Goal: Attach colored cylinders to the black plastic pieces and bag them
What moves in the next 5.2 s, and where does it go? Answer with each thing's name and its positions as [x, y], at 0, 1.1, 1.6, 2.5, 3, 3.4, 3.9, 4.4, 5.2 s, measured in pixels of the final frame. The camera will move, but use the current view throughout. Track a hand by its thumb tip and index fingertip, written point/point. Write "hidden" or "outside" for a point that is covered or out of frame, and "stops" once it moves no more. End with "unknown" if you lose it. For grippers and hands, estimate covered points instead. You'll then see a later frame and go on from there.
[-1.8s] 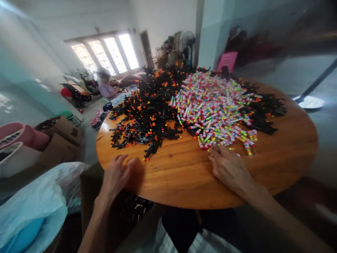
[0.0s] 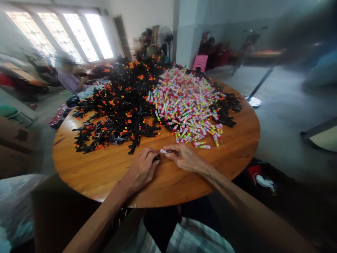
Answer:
black plastic toy gun: [155, 158] [156, 161] [157, 169] hidden hidden hidden hidden hidden hidden
colorful candy cylinder: [165, 151] [163, 160] [164, 165] hidden hidden hidden hidden hidden hidden
black plastic toy gun: [135, 143] [135, 143] [135, 143] [133, 144] [139, 158] [144, 159] [138, 161] [140, 160] [157, 152]
colorful candy cylinder: hidden hidden hidden [199, 158] [179, 162] [179, 161] stops
left hand: [156, 160]/[160, 157] [156, 164]/[163, 164] [151, 171]/[157, 170] [133, 151]/[129, 151] [133, 163]/[143, 154] [140, 162]/[152, 162] [139, 155]/[149, 149] [137, 163]/[150, 160] [157, 149]/[161, 144]
right hand: [166, 154]/[159, 154] [169, 163]/[161, 163] [171, 168]/[164, 167] [200, 157]/[196, 156] [182, 163]/[177, 162] [182, 163]/[177, 162] [183, 164]/[177, 162] [183, 163]/[177, 161] [179, 161]/[177, 160]

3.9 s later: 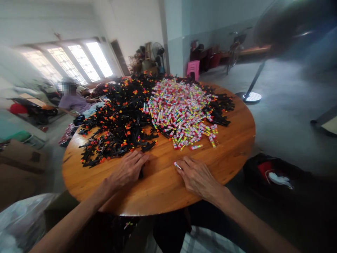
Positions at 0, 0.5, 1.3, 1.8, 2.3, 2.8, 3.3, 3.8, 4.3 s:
black plastic toy gun: [141, 169] [142, 168] [157, 159] [158, 156] [160, 158] [159, 158] [159, 160] [95, 191] hidden
colorful candy cylinder: [178, 167] [179, 165] [177, 165] [170, 154] [168, 155] [168, 156] [168, 160] [109, 173] hidden
left hand: [140, 163]/[149, 157] [140, 172]/[151, 167] [157, 156]/[160, 151] [159, 158]/[161, 156] [160, 161]/[162, 159] [160, 161]/[162, 159] [161, 164]/[164, 162] [105, 189]/[107, 182] [125, 176]/[124, 170]
right hand: [182, 167]/[177, 167] [182, 167]/[177, 165] [179, 166]/[177, 165] [170, 154]/[168, 157] [169, 156]/[168, 160] [171, 157]/[170, 162] [173, 160]/[178, 166] [194, 152]/[192, 151] [200, 156]/[192, 152]

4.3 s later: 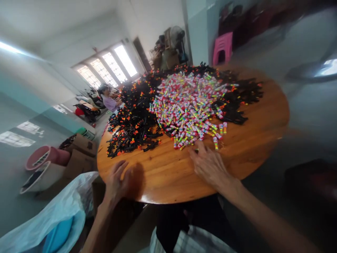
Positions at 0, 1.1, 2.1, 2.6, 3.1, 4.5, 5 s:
black plastic toy gun: [151, 145] [151, 145] [154, 164] [155, 161] [156, 162] [137, 173] hidden
colorful candy cylinder: hidden hidden [166, 160] [161, 156] [161, 158] [145, 168] hidden
left hand: [129, 169]/[130, 164] [134, 165]/[130, 159] [152, 166]/[155, 165] [153, 164]/[155, 162] [154, 165]/[157, 164] [140, 172]/[144, 170] unknown
right hand: [197, 158]/[190, 153] [196, 158]/[189, 153] [166, 162]/[166, 161] [160, 158]/[157, 159] [159, 160]/[158, 161] [155, 164]/[158, 168] [149, 147]/[152, 146]

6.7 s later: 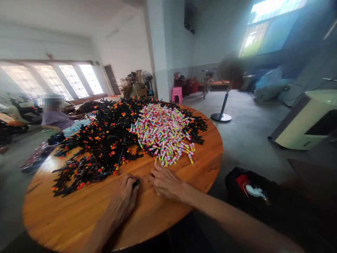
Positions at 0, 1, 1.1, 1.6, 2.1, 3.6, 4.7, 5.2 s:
black plastic toy gun: hidden [131, 159] [131, 159] [131, 159] [131, 159] [131, 159] [139, 169] [132, 181]
right hand: [154, 186]/[149, 181] [142, 177]/[142, 180] [141, 177]/[143, 181] [142, 177]/[145, 183] [143, 178]/[149, 184] [164, 169]/[165, 165] [161, 171]/[157, 166] [148, 176]/[145, 176]

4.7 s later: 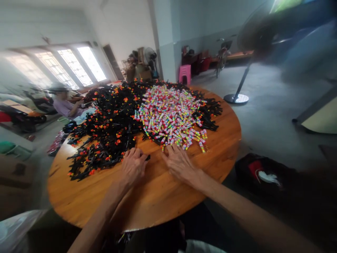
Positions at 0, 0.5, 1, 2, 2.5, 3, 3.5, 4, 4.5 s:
black plastic toy gun: [145, 158] [138, 170] [135, 171] [137, 172] [139, 172] [139, 172] [139, 172] [140, 173] [142, 172]
left hand: [145, 160]/[147, 159] [142, 170]/[144, 170] [141, 170]/[144, 170] [143, 172]/[146, 170] [143, 173]/[146, 171] [143, 173]/[148, 171] [142, 174]/[147, 174] stops
right hand: [169, 159]/[164, 155] [156, 164]/[152, 163] [149, 164]/[146, 168] [148, 165]/[148, 171] [149, 165]/[151, 171] [148, 166]/[152, 172] [149, 167]/[149, 171] [150, 169]/[152, 174] [151, 169]/[149, 172]

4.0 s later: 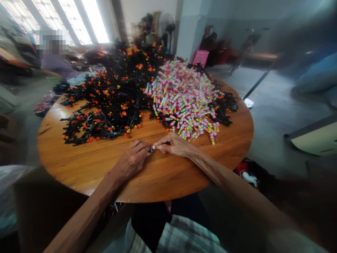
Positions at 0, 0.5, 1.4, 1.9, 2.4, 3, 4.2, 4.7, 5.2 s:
black plastic toy gun: [149, 150] [148, 151] [41, 194] hidden hidden hidden hidden hidden hidden
colorful candy cylinder: [155, 147] [154, 147] [54, 173] hidden hidden hidden hidden hidden hidden
black plastic toy gun: hidden hidden hidden hidden [133, 113] [153, 149] [158, 153] [157, 153] [142, 152]
colorful candy cylinder: hidden hidden hidden hidden [171, 151] [170, 152] [164, 149] [165, 152] [154, 149]
left hand: [148, 153]/[154, 153] [145, 154]/[152, 151] [54, 188]/[55, 183] [132, 121]/[128, 119] [138, 119]/[137, 121] [155, 150]/[155, 150] [157, 155]/[162, 153] [155, 158]/[162, 155] [145, 157]/[150, 153]
right hand: [157, 149]/[157, 154] [158, 149]/[154, 152] [198, 133]/[197, 130] [199, 134]/[195, 135] [179, 165]/[168, 155] [174, 158]/[171, 156] [165, 152]/[161, 150] [166, 156]/[162, 155] [168, 155]/[165, 154]

